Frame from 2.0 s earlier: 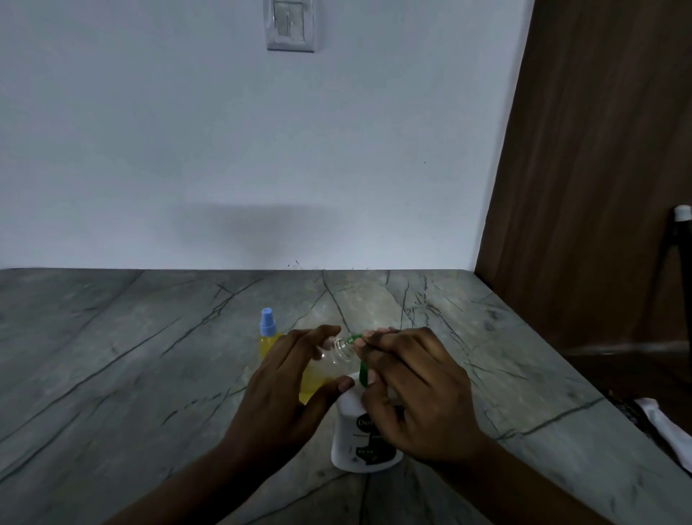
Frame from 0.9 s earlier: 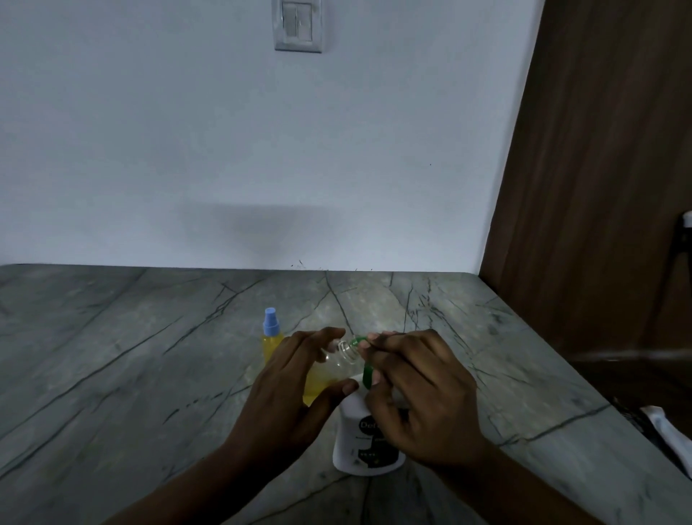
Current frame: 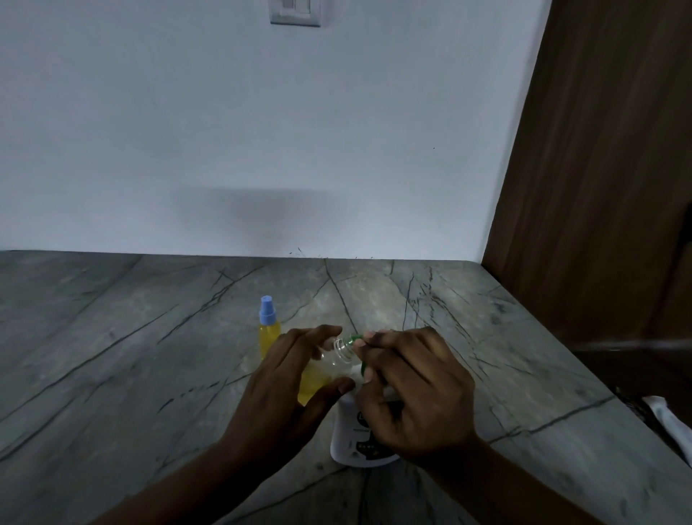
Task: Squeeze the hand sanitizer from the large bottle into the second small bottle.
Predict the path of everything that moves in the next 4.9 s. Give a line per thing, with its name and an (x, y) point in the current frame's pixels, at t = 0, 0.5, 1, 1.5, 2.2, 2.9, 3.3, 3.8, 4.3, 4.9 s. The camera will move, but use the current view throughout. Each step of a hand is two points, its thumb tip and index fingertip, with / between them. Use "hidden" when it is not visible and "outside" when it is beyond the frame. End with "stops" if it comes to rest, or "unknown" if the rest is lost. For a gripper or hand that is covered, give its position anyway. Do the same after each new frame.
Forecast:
right hand: (372, 355)/(360, 343) (380, 347)/(362, 331) (375, 361)/(363, 341) (378, 352)/(363, 332) (379, 357)/(364, 336) (380, 349)/(363, 333) (383, 351)/(365, 333) (380, 353)/(363, 337) (385, 349)/(368, 329) (372, 360)/(362, 343)

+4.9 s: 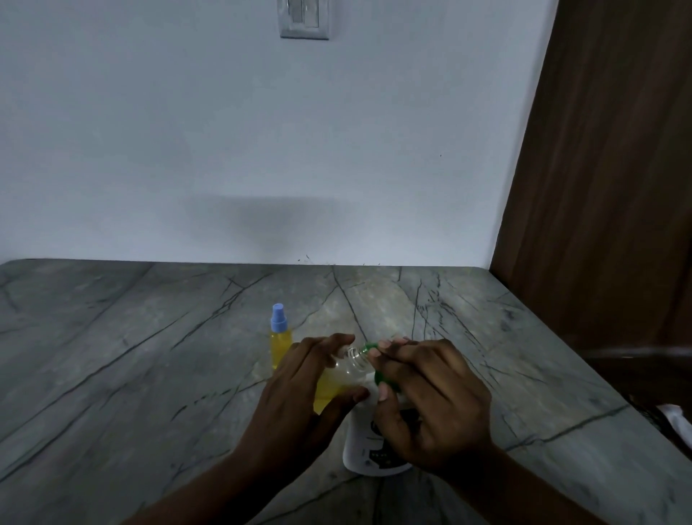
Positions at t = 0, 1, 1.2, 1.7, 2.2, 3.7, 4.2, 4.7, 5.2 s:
right hand: (386, 368)/(375, 351) (388, 367)/(378, 350) (386, 369)/(375, 351) (396, 358)/(379, 340) (390, 361)/(375, 346) (385, 362)/(374, 347) (391, 356)/(377, 339) (387, 367)/(376, 353) (394, 355)/(378, 340)

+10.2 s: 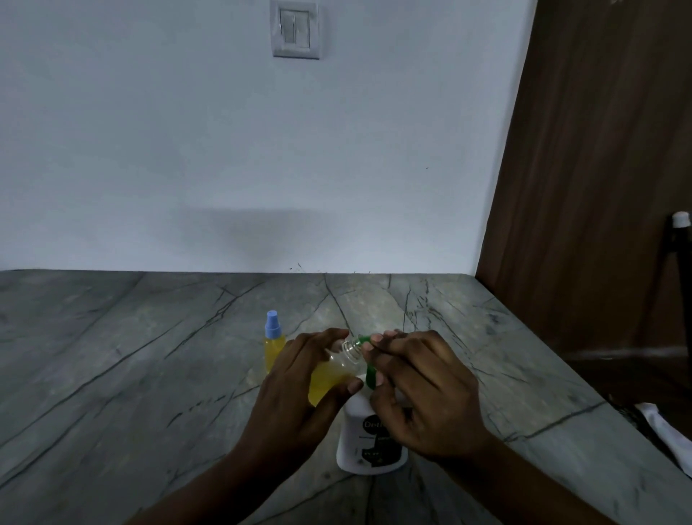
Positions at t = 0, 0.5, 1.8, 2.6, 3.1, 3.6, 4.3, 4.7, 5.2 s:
left hand: (361, 379)/(351, 331) (360, 392)/(349, 341) (358, 394)/(348, 340) (361, 384)/(350, 336) (360, 392)/(349, 342) (360, 379)/(351, 335) (361, 391)/(350, 340) stops
right hand: (382, 358)/(370, 343) (373, 371)/(368, 356) (373, 368)/(366, 359) (376, 359)/(366, 349) (371, 367)/(366, 357) (378, 353)/(368, 341) (371, 362)/(368, 357) (377, 356)/(367, 345) (374, 360)/(366, 351)

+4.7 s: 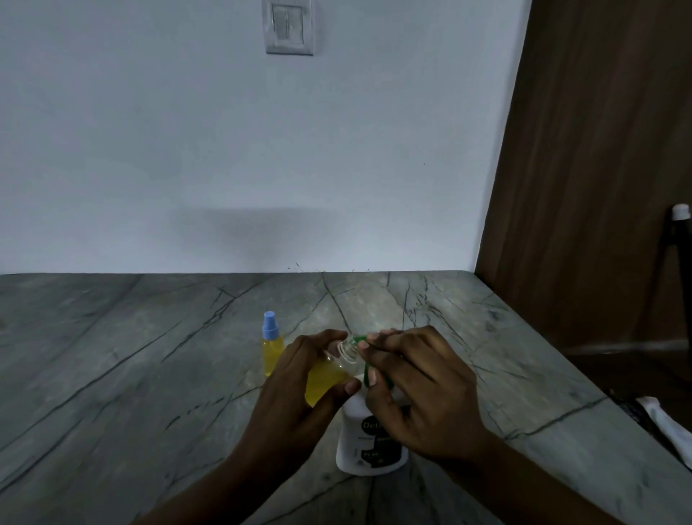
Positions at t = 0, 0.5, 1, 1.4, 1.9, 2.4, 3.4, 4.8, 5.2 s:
right hand: (375, 355)/(365, 344) (372, 360)/(364, 351) (371, 363)/(364, 354) (376, 355)/(368, 347) (372, 365)/(364, 358) (375, 361)/(365, 351) (373, 365)/(365, 361) (373, 363)/(365, 361) (379, 350)/(369, 347)

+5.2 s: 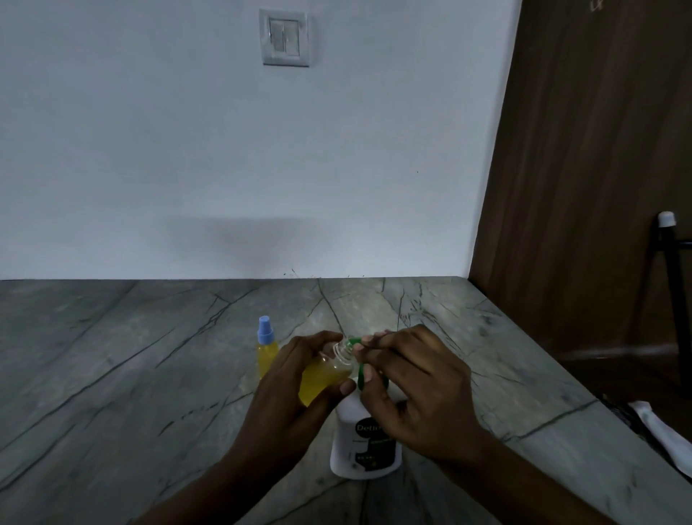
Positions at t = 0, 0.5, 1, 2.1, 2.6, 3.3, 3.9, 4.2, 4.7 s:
right hand: (370, 352)/(361, 350) (371, 359)/(360, 360) (365, 358)/(358, 352) (364, 369)/(360, 354) (365, 359)/(358, 346) (365, 368)/(359, 358) (367, 359)/(358, 346) (370, 357)/(357, 347) (363, 367)/(356, 358)

